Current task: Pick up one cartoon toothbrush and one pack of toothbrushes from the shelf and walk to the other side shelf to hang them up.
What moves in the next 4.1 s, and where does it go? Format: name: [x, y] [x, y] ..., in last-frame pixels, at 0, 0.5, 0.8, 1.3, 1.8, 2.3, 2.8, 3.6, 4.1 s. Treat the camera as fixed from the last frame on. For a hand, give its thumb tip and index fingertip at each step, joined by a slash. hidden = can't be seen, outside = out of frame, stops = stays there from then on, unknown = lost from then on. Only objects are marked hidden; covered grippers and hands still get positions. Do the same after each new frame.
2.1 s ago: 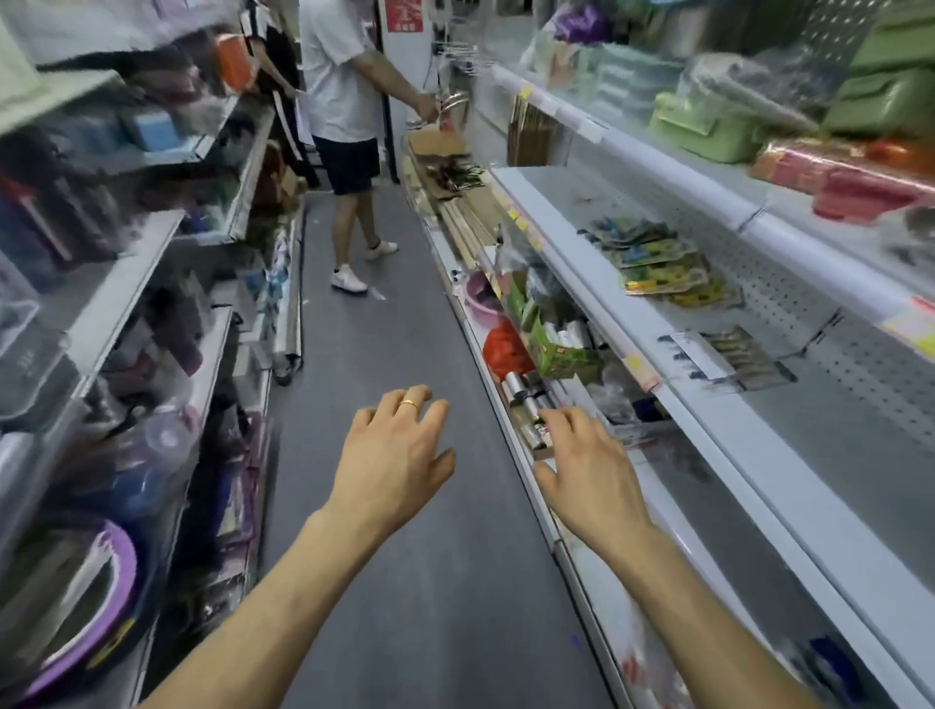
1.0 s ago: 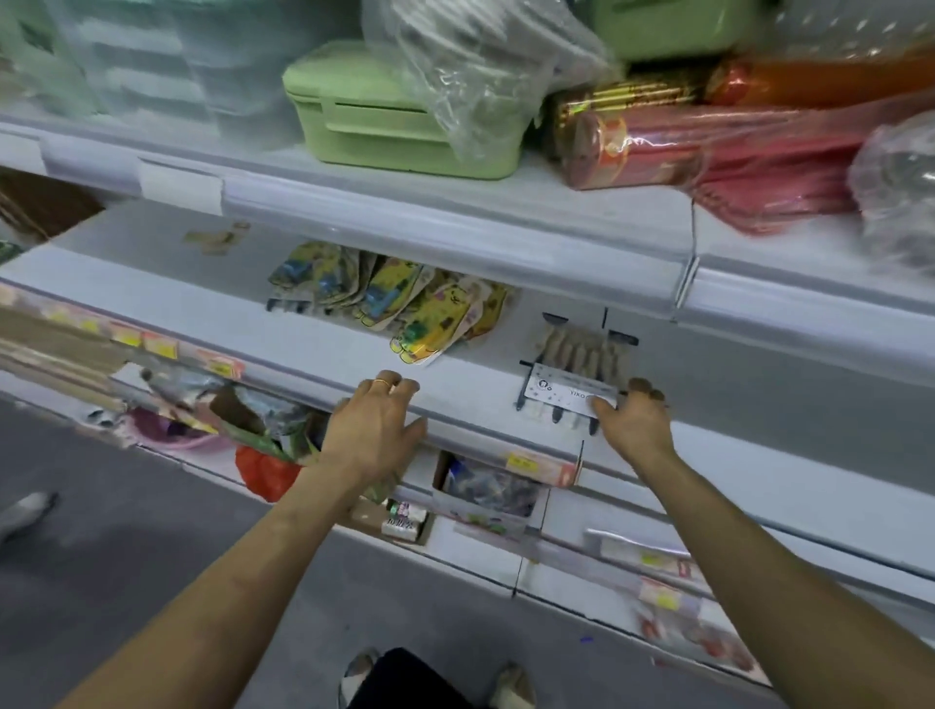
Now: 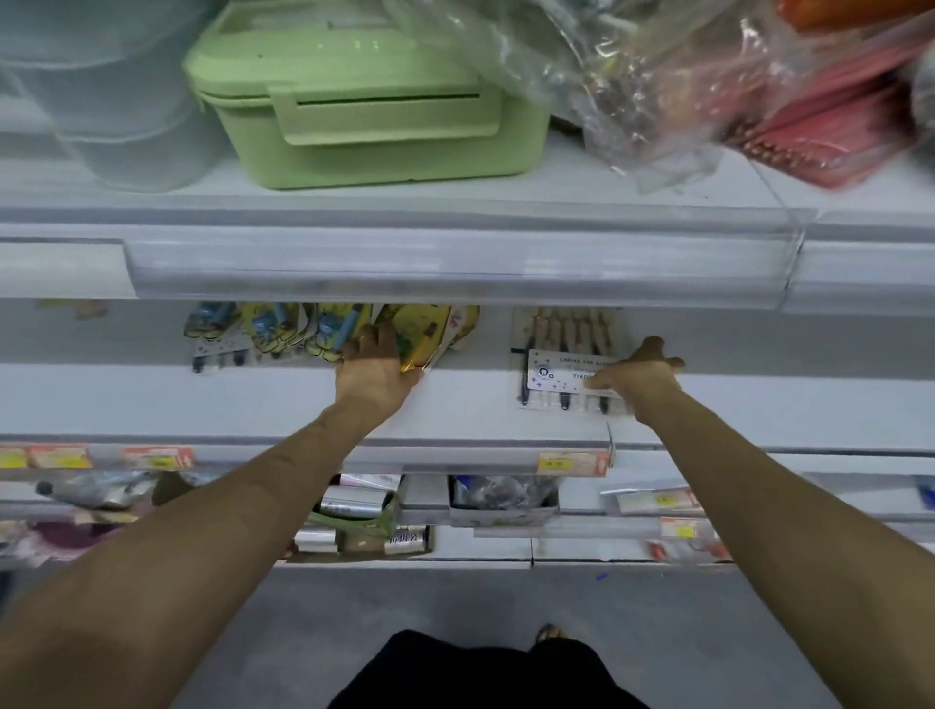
six-pack of toothbrushes: [570, 357] [580, 363] [601, 376] [745, 467] outside outside hidden hidden hidden
yellow cartoon toothbrush on bear card: [419, 333] [451, 356] [462, 366] [590, 381] outside outside outside outside hidden
left hand: [422, 375]/[382, 330] [447, 369]/[425, 350] [460, 385]/[444, 361] [579, 399]/[581, 380] outside outside outside outside unknown
right hand: [586, 382]/[645, 355] [589, 385]/[600, 376] [625, 399]/[624, 389] [774, 524]/[785, 488] outside outside unknown

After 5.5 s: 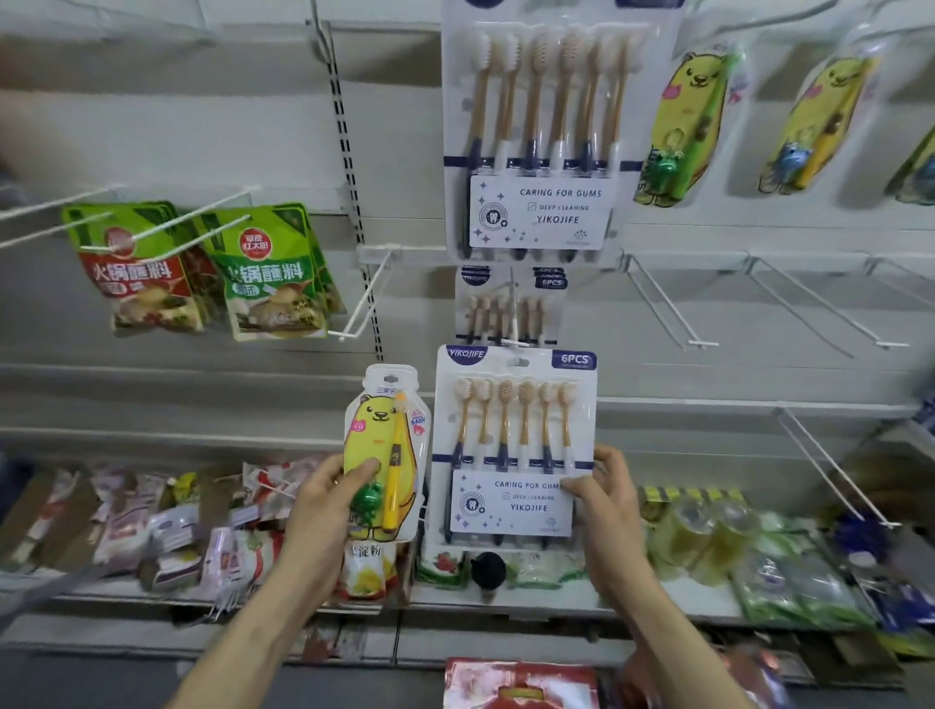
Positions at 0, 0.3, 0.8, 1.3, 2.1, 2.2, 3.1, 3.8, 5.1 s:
six-pack of toothbrushes: [513, 446] [510, 433] [519, 426] [515, 406] [514, 332] [515, 334] [507, 336] stops
yellow cartoon toothbrush on bear card: [384, 455] [377, 447] [381, 455] [396, 460] [414, 439] [413, 437] [520, 476] outside outside
left hand: [372, 461]/[379, 455] [364, 454]/[370, 447] [368, 463]/[375, 458] [381, 469]/[388, 457] [398, 450]/[403, 442] [400, 448]/[403, 441] [505, 481]/[512, 475] outside outside
right hand: [569, 484]/[572, 457] [562, 469]/[565, 446] [568, 462]/[573, 437] [560, 439]/[567, 419] [539, 366]/[546, 356] [538, 366]/[545, 358] [554, 477]/[545, 468] outside outside

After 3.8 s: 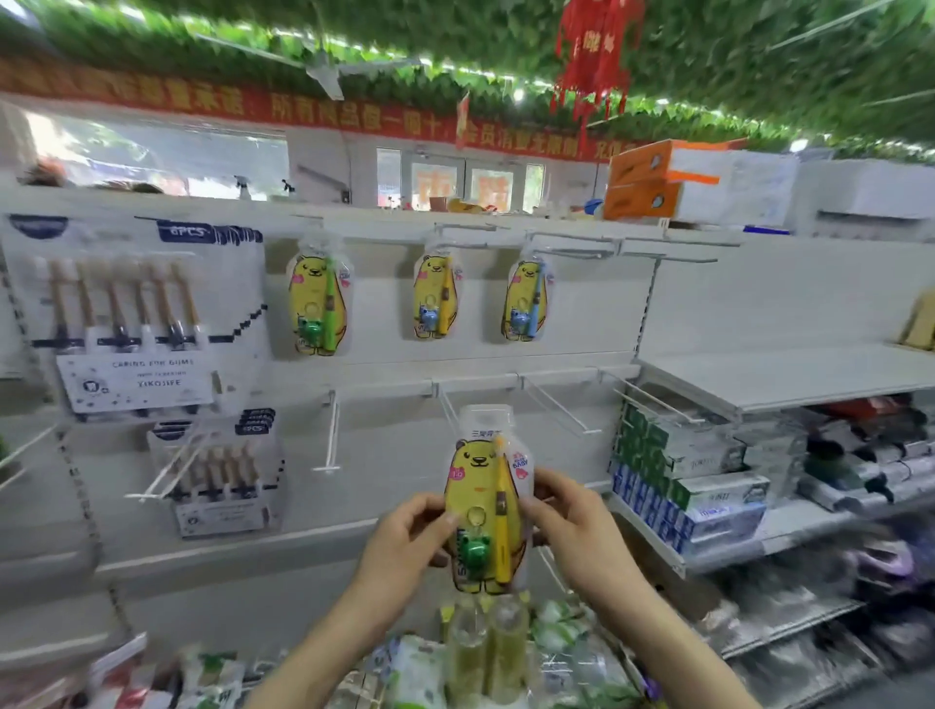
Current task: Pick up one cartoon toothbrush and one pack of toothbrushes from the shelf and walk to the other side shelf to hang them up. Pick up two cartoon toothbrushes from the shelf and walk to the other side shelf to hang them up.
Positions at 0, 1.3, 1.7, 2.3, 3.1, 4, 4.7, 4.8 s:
yellow cartoon toothbrush on bear card: [489, 500] [499, 318] [502, 310] [501, 307] [456, 292] [469, 285] hidden hidden
left hand: [451, 517]/[460, 514] [458, 318]/[463, 324] [459, 309]/[464, 312] [457, 305]/[463, 309] [432, 286]/[431, 296] [544, 349]/[535, 339] outside outside
right hand: [524, 496]/[507, 479] [525, 317]/[517, 305] [523, 304]/[516, 292] [524, 298]/[517, 286] [475, 290]/[470, 290] [564, 363]/[558, 354] outside outside

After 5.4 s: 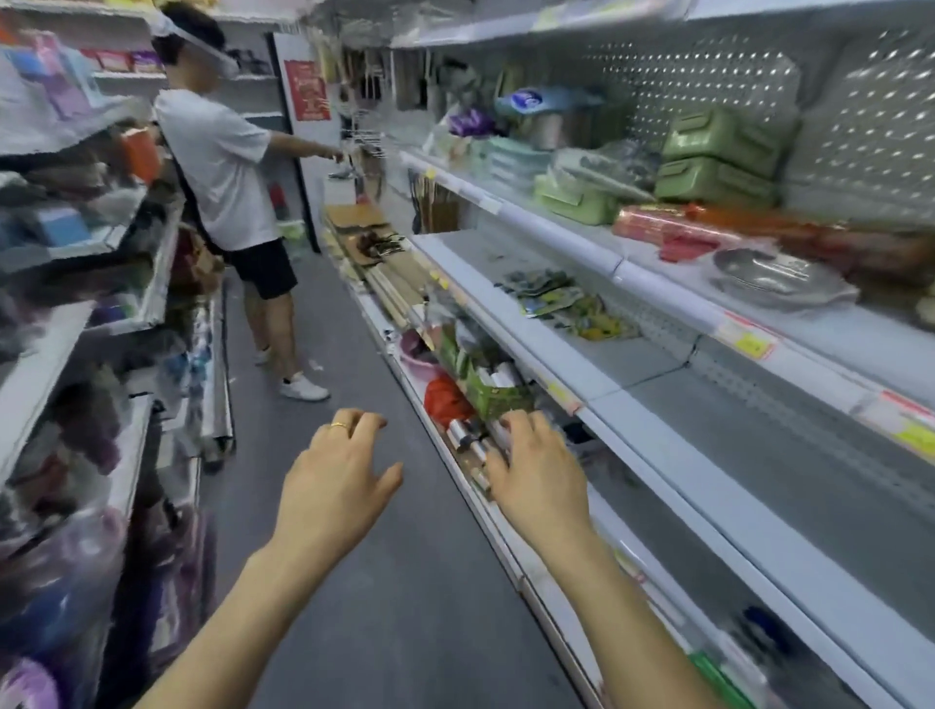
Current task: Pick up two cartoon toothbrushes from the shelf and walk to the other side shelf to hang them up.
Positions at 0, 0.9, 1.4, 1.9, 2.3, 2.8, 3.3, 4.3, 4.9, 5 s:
blue cartoon toothbrush on bear card: [552, 301] [552, 301] [552, 301] [552, 301] [552, 301] [548, 306] [533, 306] [541, 486] outside hidden
blue cartoon toothbrush on bear card: hidden [530, 282] [530, 282] [530, 282] [530, 282] [520, 280] [508, 281] [574, 427] outside outside
left hand: [399, 467]/[380, 428] [422, 294]/[420, 283] [452, 280]/[459, 272] [491, 280]/[496, 279] [524, 281]/[527, 279] [517, 285]/[522, 275] [500, 283]/[504, 282] [565, 417]/[573, 418] outside outside
right hand: [495, 450]/[505, 429] [470, 318]/[482, 312] [488, 311]/[502, 309] [513, 308]/[529, 309] [526, 304]/[545, 312] [529, 312]/[551, 298] [525, 313]/[530, 308] [514, 501]/[524, 490] outside unknown

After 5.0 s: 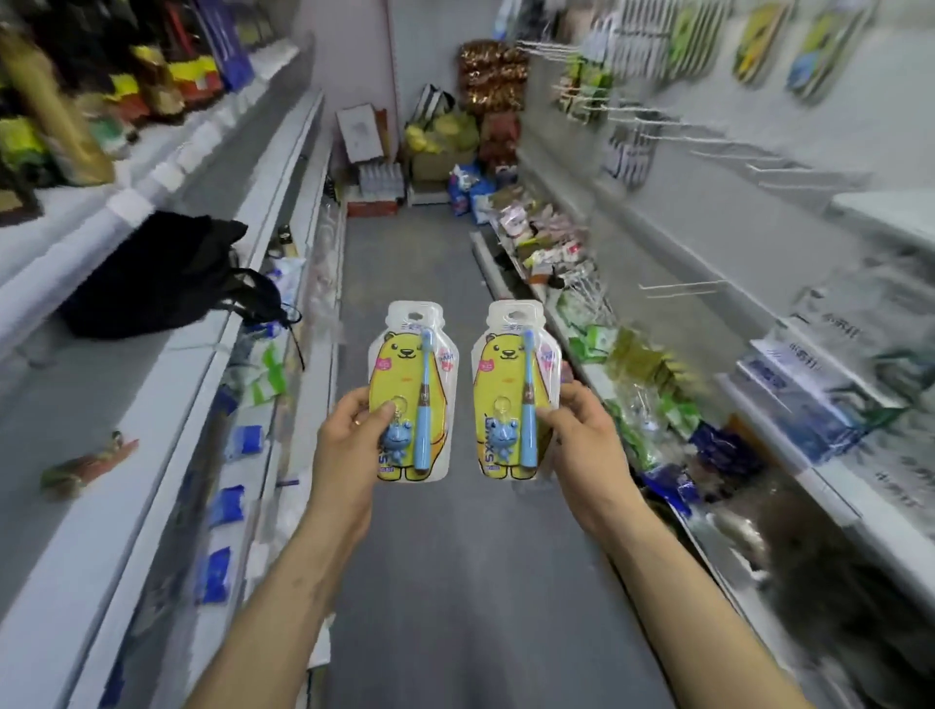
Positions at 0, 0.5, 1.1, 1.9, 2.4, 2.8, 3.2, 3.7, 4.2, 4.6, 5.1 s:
blue cartoon toothbrush on bear card: [516, 390] [617, 213] [639, 65] outside outside outside outside outside outside outside hidden
blue cartoon toothbrush on bear card: [412, 392] [549, 222] [625, 121] [654, 63] [649, 71] [669, 63] [686, 51] [692, 58] [703, 33] [721, 33] [779, 35]
left hand: [392, 407]/[395, 394] [531, 229]/[535, 225] [611, 123]/[617, 118] [641, 66]/[646, 59] [636, 72]/[642, 70] [656, 63]/[663, 61] [672, 52]/[679, 49] [678, 60]/[683, 57] [687, 34]/[697, 37] [707, 26]/[710, 35] [765, 29]/[759, 46]
right hand: [538, 413]/[534, 398] [632, 248]/[631, 242] [683, 137]/[686, 132] [698, 61]/[702, 56] [709, 35]/[714, 29] [736, 33]/[739, 29] [798, 46]/[801, 45] [783, 43]/[793, 44] [716, 19]/[723, 15] [740, 15]/[745, 12] [793, 21]/[795, 36]

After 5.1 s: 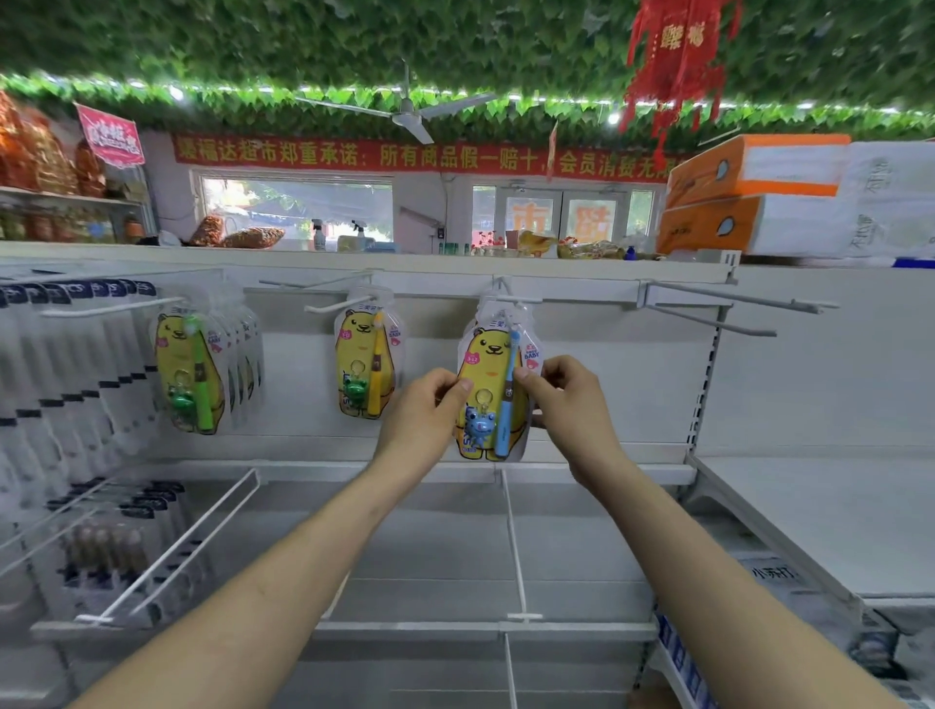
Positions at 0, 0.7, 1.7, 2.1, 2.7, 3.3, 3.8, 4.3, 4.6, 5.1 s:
left hand: [468, 377]/[468, 398] [467, 384]/[458, 396] outside unknown

